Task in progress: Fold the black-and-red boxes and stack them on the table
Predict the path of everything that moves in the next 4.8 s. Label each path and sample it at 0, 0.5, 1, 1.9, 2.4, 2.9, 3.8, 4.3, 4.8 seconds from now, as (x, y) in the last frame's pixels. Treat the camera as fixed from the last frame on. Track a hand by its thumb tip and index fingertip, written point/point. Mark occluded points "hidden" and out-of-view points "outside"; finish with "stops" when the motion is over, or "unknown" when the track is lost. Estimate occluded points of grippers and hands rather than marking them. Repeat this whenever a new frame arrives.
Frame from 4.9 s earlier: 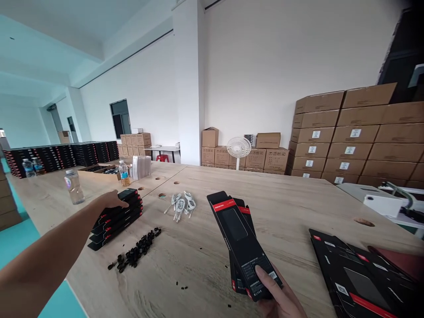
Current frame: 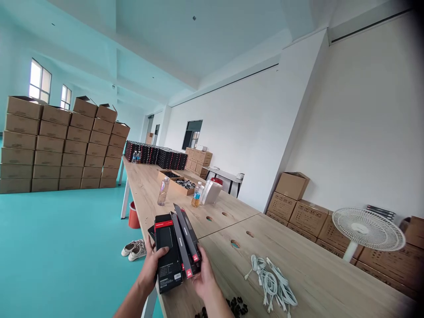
bunch of black-and-red boxes: (186, 240) (196, 253) (201, 257) (211, 266) outside outside outside outside outside
stack of black-and-red boxes: (167, 252) (174, 262) (173, 279) (195, 279) outside outside outside outside outside
left hand: (167, 246)/(149, 234) (174, 253)/(176, 249) (174, 262)/(176, 260) (190, 245)/(182, 234) outside outside outside outside outside
right hand: (196, 244)/(186, 248) (207, 257)/(200, 261) unknown

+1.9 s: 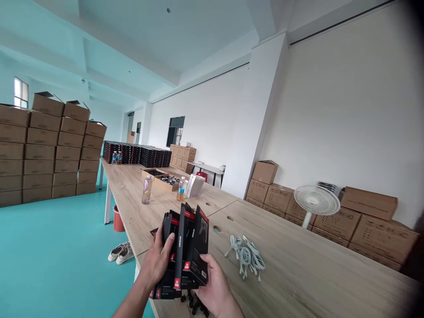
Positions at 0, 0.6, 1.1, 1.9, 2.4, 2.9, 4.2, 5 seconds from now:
bunch of black-and-red boxes: (192, 247) outside outside outside outside outside outside outside
stack of black-and-red boxes: (168, 254) outside outside outside outside outside outside outside
left hand: (172, 233)/(166, 224) outside outside outside (262, 311)/(243, 294) (267, 312)/(259, 310) (259, 309)/outside outside/(251, 312)
right hand: (199, 252)/(192, 252) outside outside outside (297, 315)/(313, 310) (294, 315)/(291, 305) outside outside

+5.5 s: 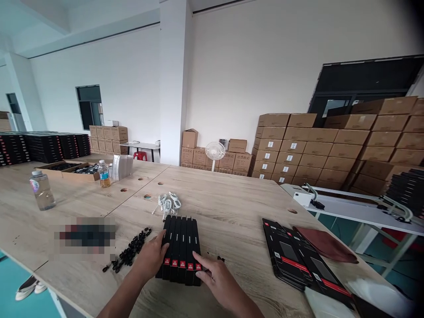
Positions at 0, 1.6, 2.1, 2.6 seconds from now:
bunch of black-and-red boxes: (189, 249) (125, 195) stops
stack of black-and-red boxes: (170, 246) (118, 207) (122, 209) (122, 206)
left hand: (166, 242)/(166, 231) (114, 190)/(125, 202) (115, 190)/(127, 199) (99, 197)/(106, 200)
right hand: (199, 271)/(192, 250) (130, 192)/(137, 185) (129, 202)/(135, 206) (136, 210)/(135, 209)

